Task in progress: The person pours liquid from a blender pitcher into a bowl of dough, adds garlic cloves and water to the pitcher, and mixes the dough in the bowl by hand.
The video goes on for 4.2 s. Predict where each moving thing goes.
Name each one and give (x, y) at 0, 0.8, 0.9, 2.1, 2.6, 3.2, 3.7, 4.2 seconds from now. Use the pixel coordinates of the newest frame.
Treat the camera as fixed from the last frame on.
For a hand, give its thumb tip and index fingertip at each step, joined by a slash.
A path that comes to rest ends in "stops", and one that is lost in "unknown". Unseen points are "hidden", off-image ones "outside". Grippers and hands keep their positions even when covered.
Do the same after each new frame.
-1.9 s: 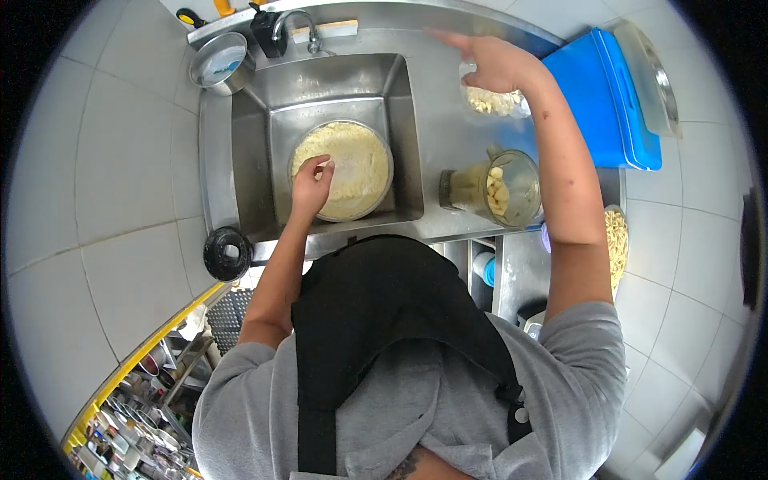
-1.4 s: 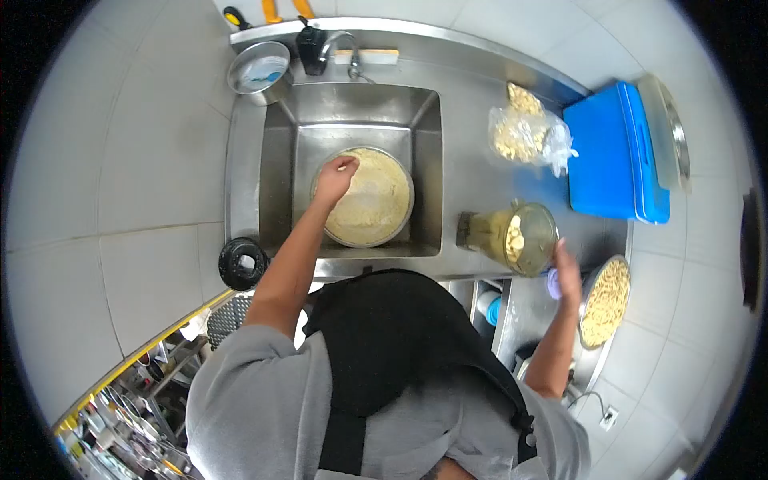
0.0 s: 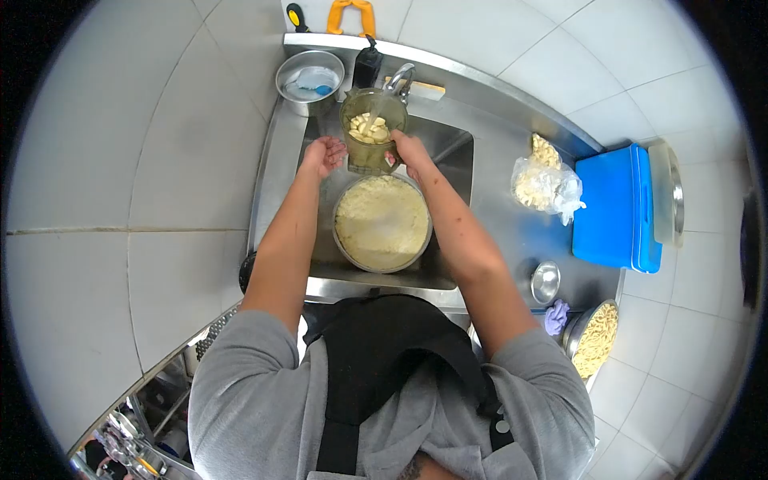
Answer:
left hand: (328, 138)/(338, 140) (325, 155)/(336, 158) (325, 159)/(334, 159) (324, 159)/(331, 159) (326, 158)/(333, 158) (328, 140)/(336, 141) (335, 119)/(341, 118) (357, 89)/(368, 88)

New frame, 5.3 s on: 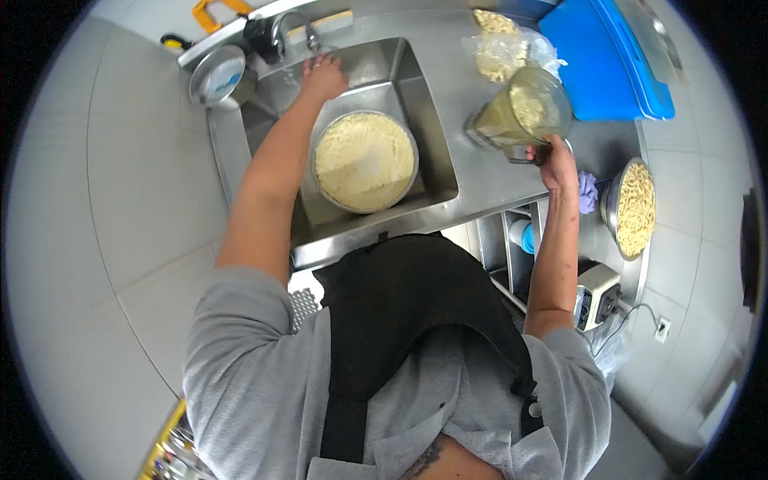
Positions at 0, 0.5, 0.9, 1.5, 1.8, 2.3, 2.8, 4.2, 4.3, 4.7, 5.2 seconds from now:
clear blender pitcher: (521, 113) (537, 124) stops
left hand: (340, 77)/(334, 59) (359, 190)/(356, 176) (393, 170)/(374, 156) (363, 169)/(361, 163) (352, 168)/(347, 169) (384, 162)/(373, 159) (367, 146)/(361, 141) (360, 144)/(370, 147) (360, 144)/(370, 147) (350, 130)/(348, 132) (366, 158)/(363, 151)
right hand: (545, 133)/(535, 136) (568, 153)/(552, 149) (478, 189)/(481, 177) (461, 183)/(464, 163) stops

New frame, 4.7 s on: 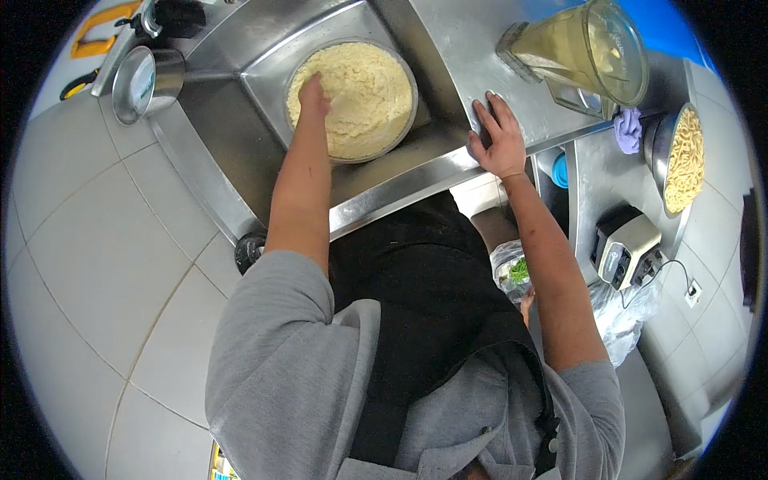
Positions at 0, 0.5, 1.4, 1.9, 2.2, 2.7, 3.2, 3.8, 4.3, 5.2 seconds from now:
left hand: (320, 72)/(319, 72) (350, 99)/(344, 90) (351, 144)/(355, 132) (360, 86)/(345, 93) (356, 83)/(360, 87) (385, 126)/(375, 109) (340, 80)/(349, 87) (335, 61)/(343, 56) (303, 63)/(306, 63) (350, 74)/(360, 77)

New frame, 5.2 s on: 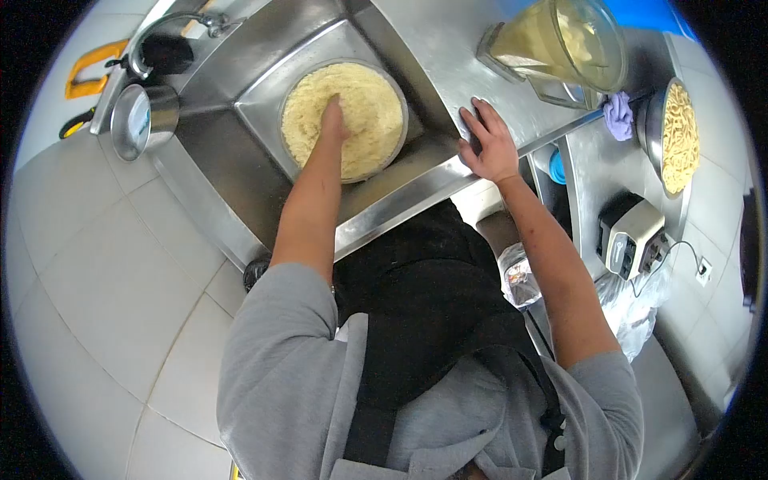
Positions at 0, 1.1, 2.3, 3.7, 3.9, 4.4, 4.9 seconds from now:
left hand: (338, 95)/(349, 97) (349, 134)/(342, 130) (342, 146)/(329, 136) (363, 122)/(348, 116) (380, 130)/(364, 121) (353, 113)/(339, 106) (360, 117)/(351, 116)

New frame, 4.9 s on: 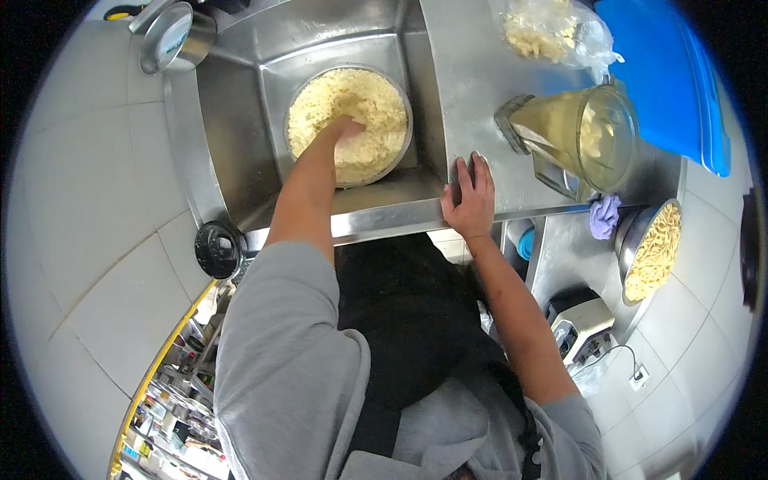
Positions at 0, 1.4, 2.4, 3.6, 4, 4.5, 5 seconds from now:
left hand: (365, 129)/(358, 125) (361, 131)/(350, 122) (360, 123)/(352, 116) (350, 140)/(352, 122) (330, 109)/(327, 92) (367, 130)/(358, 111) (362, 134)/(356, 116)

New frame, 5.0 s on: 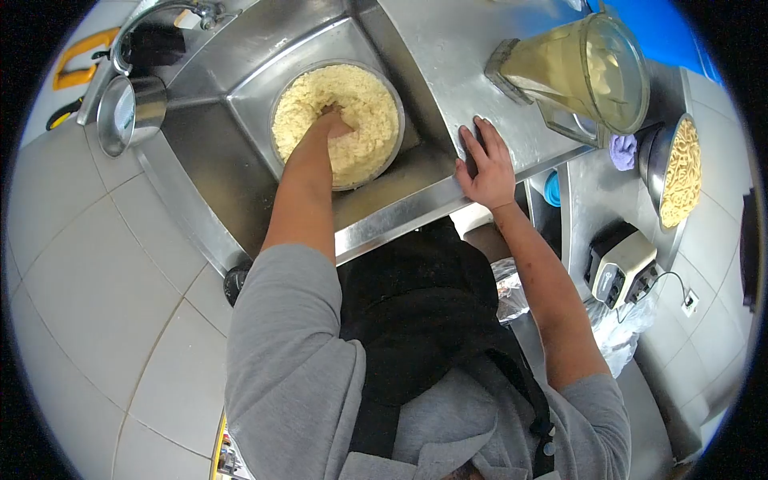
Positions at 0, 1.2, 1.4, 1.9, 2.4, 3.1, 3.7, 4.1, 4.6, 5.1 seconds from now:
pale yellow dough: (337, 124) (337, 129) (345, 141) (333, 126) (337, 107) stops
left hand: (353, 128)/(341, 112) (336, 113)/(331, 106) (324, 90)/(320, 82) (314, 146)/(308, 123) (326, 168)/(295, 143) (292, 212)/(269, 193) (297, 204)/(278, 182) (298, 206)/(272, 185) (307, 196)/(268, 178) (304, 204)/(270, 186)
right hand: (464, 160)/(465, 128) (466, 166)/(470, 135) (469, 168)/(473, 137) (485, 175)/(489, 155) (366, 126)/(367, 115) (370, 134)/(379, 133) (379, 141)/(385, 144) (377, 144)/(384, 147) (383, 144)/(386, 148) (384, 144)/(389, 148)

